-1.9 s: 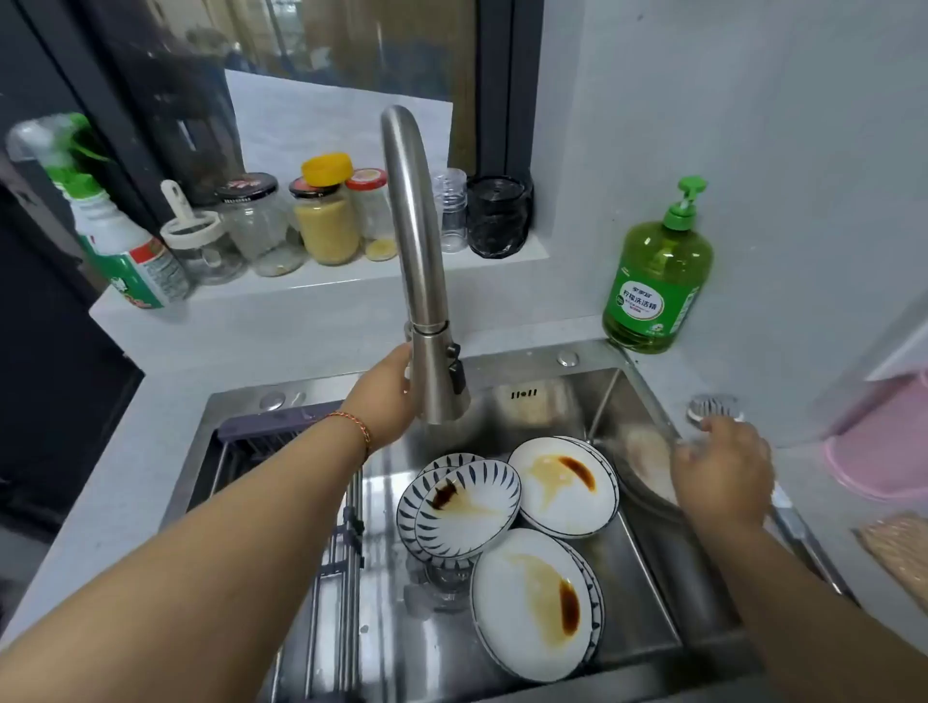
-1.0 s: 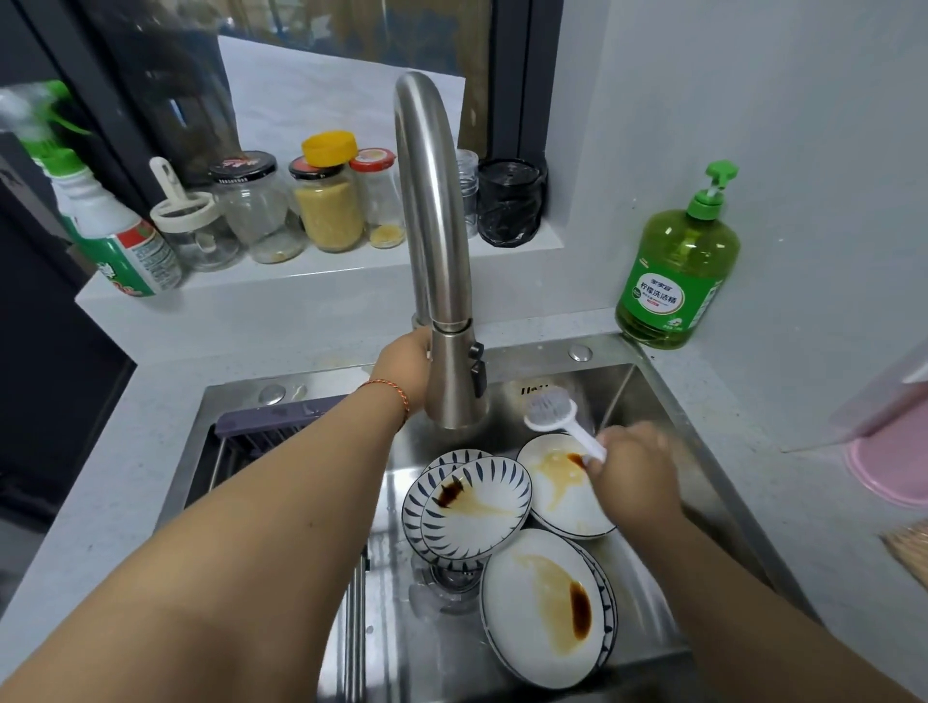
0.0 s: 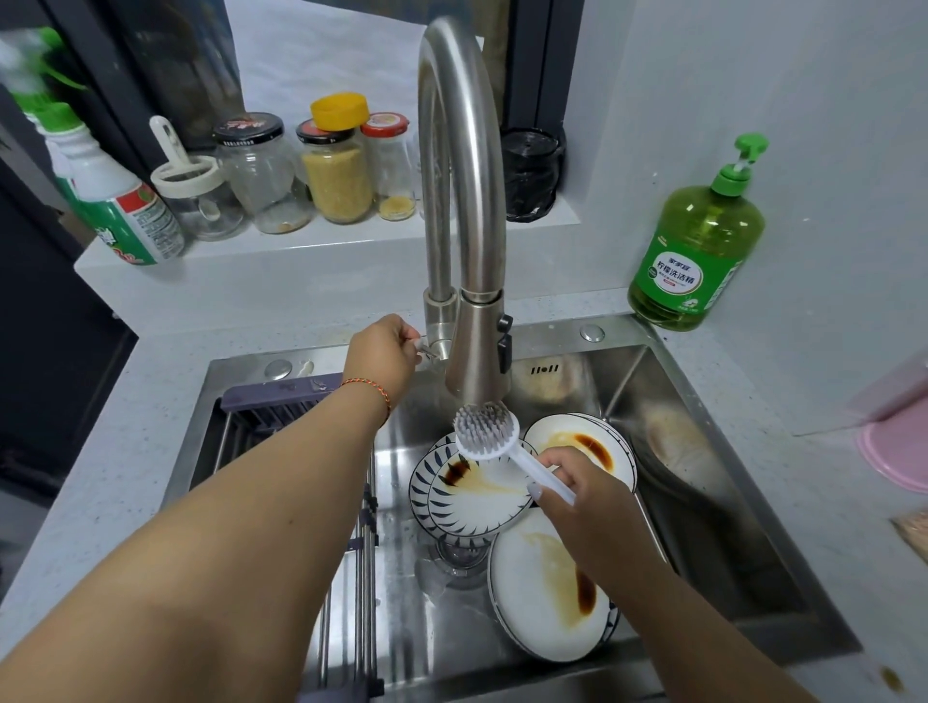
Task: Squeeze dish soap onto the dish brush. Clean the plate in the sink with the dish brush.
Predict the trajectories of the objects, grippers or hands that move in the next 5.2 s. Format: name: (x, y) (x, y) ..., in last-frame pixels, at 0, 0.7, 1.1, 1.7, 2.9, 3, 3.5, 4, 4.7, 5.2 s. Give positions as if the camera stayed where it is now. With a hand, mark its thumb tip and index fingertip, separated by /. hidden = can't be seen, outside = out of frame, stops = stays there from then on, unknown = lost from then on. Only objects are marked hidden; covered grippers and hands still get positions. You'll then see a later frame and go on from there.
white long-handled dish brush: (551, 483) (542, 486) (584, 488) (761, 311) (739, 244) (735, 244) (736, 251) (721, 404) (641, 527) (668, 554)
white plate with thin black rim: (547, 587) (547, 587) (547, 587) (547, 587) (547, 587) (547, 587) (547, 587) (547, 587) (536, 583) (576, 592)
left hand: (404, 338)/(413, 341) (399, 349)/(413, 344) (402, 361)/(395, 371) (686, 219)/(683, 187) (764, 96)/(763, 138) (765, 96)/(766, 138) (757, 90)/(764, 144) (600, 310)/(625, 324) (488, 583)/(484, 589) (529, 609)/(535, 617)
right hand: (532, 482)/(533, 472) (525, 484)/(521, 473) (596, 485)/(589, 474) (753, 316)/(740, 326) (733, 244)/(723, 245) (730, 244)/(720, 246) (729, 256)/(721, 247) (698, 359)/(694, 361) (649, 521)/(640, 544) (670, 546)/(660, 556)

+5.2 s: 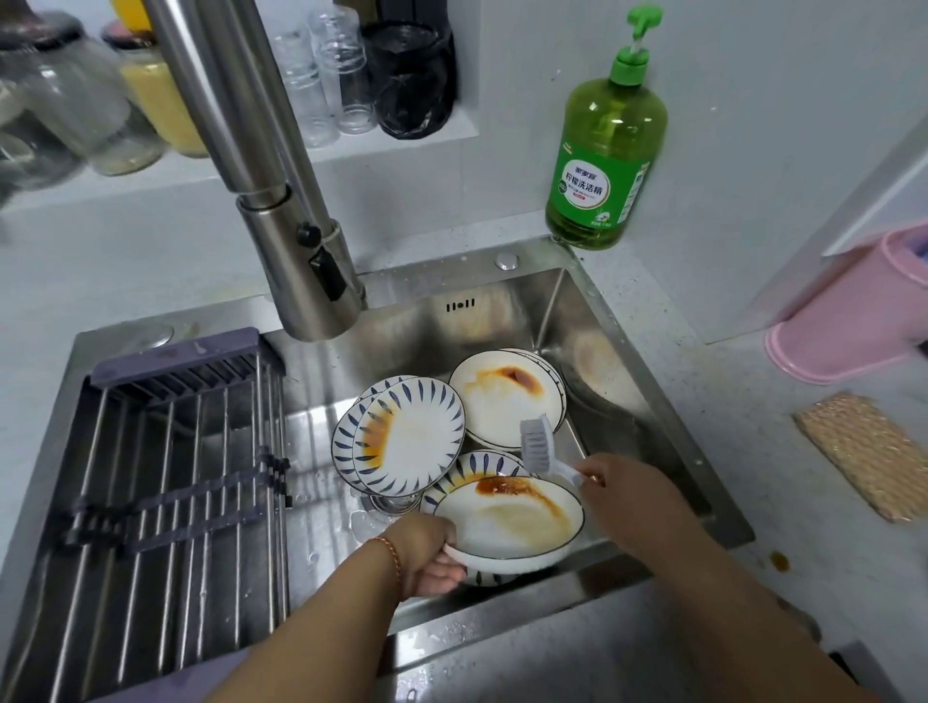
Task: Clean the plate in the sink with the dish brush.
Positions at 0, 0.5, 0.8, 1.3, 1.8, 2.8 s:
white long-handled dish brush: (574, 475) (579, 465) (517, 525) (441, 498) (458, 510) (463, 525)
white plate with thin black rim: (508, 522) (491, 498) (418, 504) (352, 536) stops
left hand: (450, 546)/(453, 553) (455, 558)/(470, 512) (378, 493)/(411, 489) (310, 513)/(374, 491) (313, 508)/(369, 486) (319, 512)/(375, 491)
right hand: (575, 467)/(568, 478) (581, 466)/(561, 438) (525, 538)/(485, 500) (456, 495)/(415, 479) (450, 532)/(408, 459) (423, 484)/(426, 496)

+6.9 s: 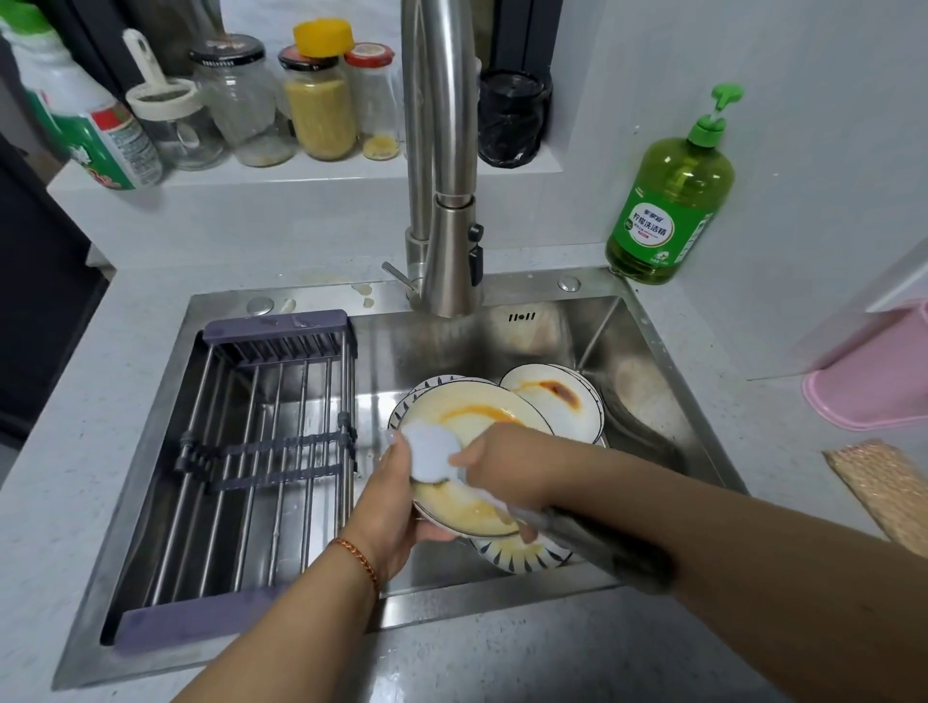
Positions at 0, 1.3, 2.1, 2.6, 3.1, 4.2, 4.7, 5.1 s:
white long-handled dish brush: (508, 504) (530, 465) (536, 442) (540, 435) (515, 456) (537, 449) (562, 461) (553, 426)
white plate with thin black rim: (471, 452) (431, 439) (472, 472) (498, 472) (456, 465) (445, 469) (454, 452) (470, 485)
left hand: (400, 424)/(446, 440) (369, 422)/(403, 435) (427, 446)/(445, 475) (499, 497)/(465, 473) (463, 456)/(442, 442) (447, 471)/(424, 450) (441, 456)/(419, 433) (464, 476)/(454, 435)
right hand: (471, 463)/(453, 459) (488, 467)/(519, 482) (507, 484)/(515, 434) (510, 474)/(508, 429) (512, 449)/(484, 405) (531, 444)/(512, 427) (505, 440)/(509, 427) (507, 453)/(501, 370)

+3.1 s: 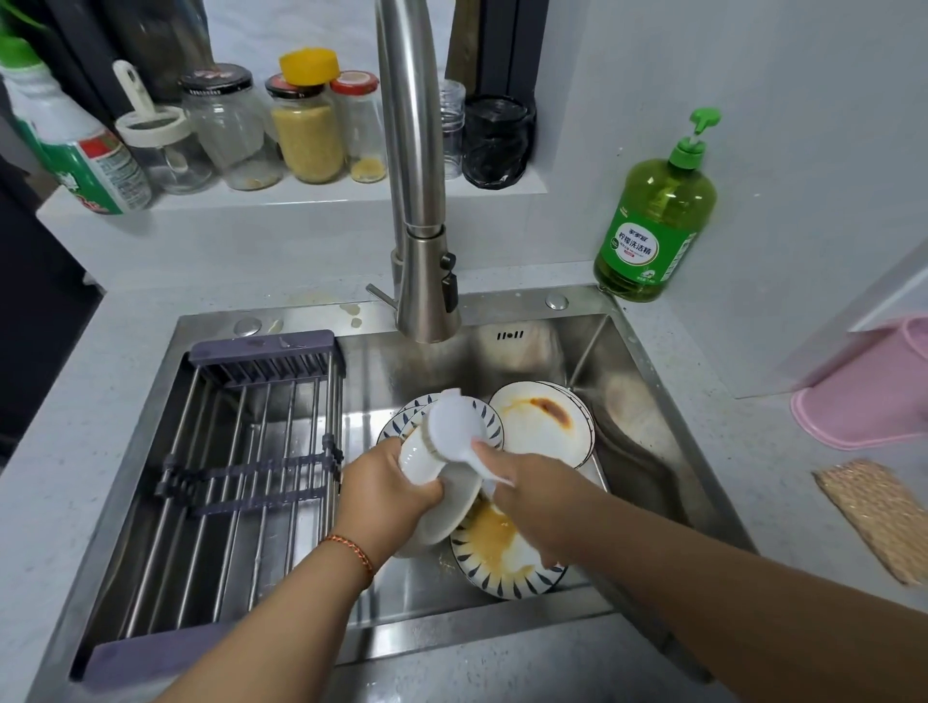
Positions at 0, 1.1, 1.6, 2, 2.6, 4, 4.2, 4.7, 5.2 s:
white long-handled dish brush: (496, 481) (519, 473) (544, 485) (535, 450) (502, 445) (538, 462) (529, 443) (486, 477) (507, 452)
white plate with thin black rim: (438, 490) (425, 494) (435, 476) (450, 511) (427, 475) (444, 500) (443, 503) (421, 486) (405, 475)
left hand: (445, 480)/(423, 466) (427, 496)/(405, 475) (420, 482)/(400, 457) (442, 503)/(435, 460) (425, 475)/(420, 448) (423, 487)/(402, 457) (434, 499)/(423, 454) (427, 480)/(410, 443) (403, 487)/(399, 451)
right hand: (492, 473)/(466, 429) (513, 468)/(495, 449) (486, 464)/(491, 450) (488, 478)/(484, 392) (503, 447)/(479, 417) (489, 479)/(489, 419) (485, 474)/(484, 388) (472, 467)/(448, 415) (509, 453)/(488, 408)

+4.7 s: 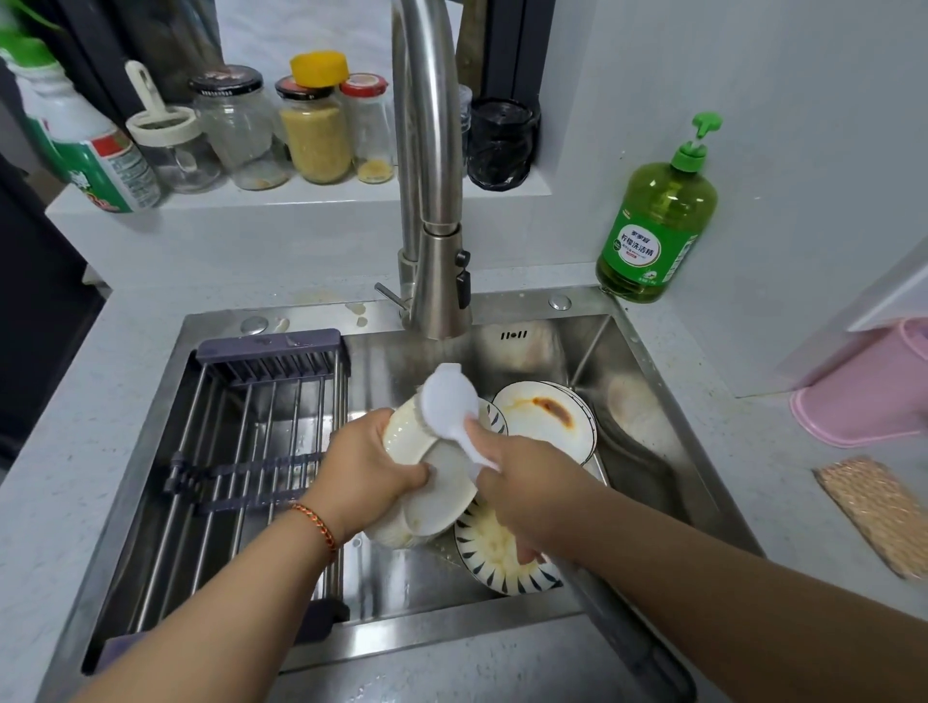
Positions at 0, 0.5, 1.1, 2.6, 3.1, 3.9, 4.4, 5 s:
white long-handled dish brush: (496, 471) (516, 448) (500, 504) (488, 439) (484, 464) (485, 497) (479, 520) (482, 458)
white plate with thin black rim: (431, 481) (416, 469) (388, 441) (434, 491) (418, 466) (395, 453) (389, 453) (409, 462)
left hand: (436, 475)/(420, 439) (413, 482)/(410, 446) (377, 448)/(354, 420) (431, 508)/(425, 471) (416, 478)/(406, 442) (386, 455)/(374, 428) (381, 451)/(365, 422) (395, 462)/(383, 426)
right hand: (482, 461)/(457, 411) (518, 449)/(496, 405) (498, 498)/(483, 490) (480, 434)/(459, 391) (473, 452)/(454, 402) (491, 505)/(470, 457) (486, 517)/(459, 470) (489, 467)/(477, 404)

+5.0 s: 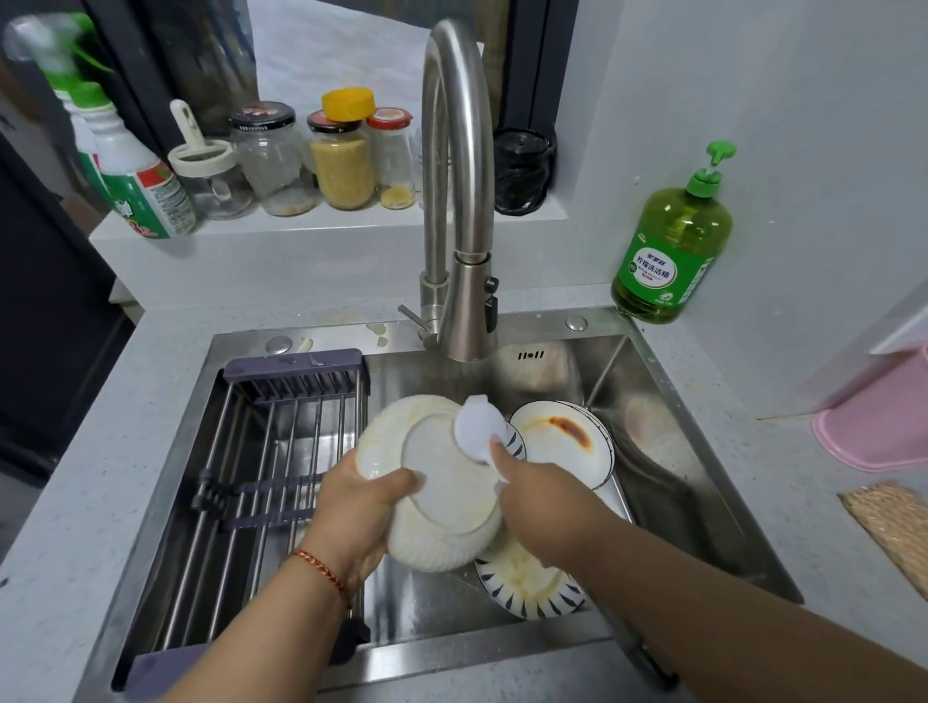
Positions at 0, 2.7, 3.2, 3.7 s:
white long-handled dish brush: (505, 478) (580, 501) (612, 525) (620, 529)
white plate with thin black rim: (432, 481) (342, 327) stops
plate with blue petal stripes: (513, 442) (513, 442) (478, 455) (482, 457)
left hand: (419, 482)/(407, 445) (436, 426)/(433, 424) (473, 517)/(474, 513) (470, 519)/(468, 516)
right hand: (512, 488)/(499, 425) (574, 500)/(563, 463) (607, 517)/(596, 476) (614, 519)/(605, 479)

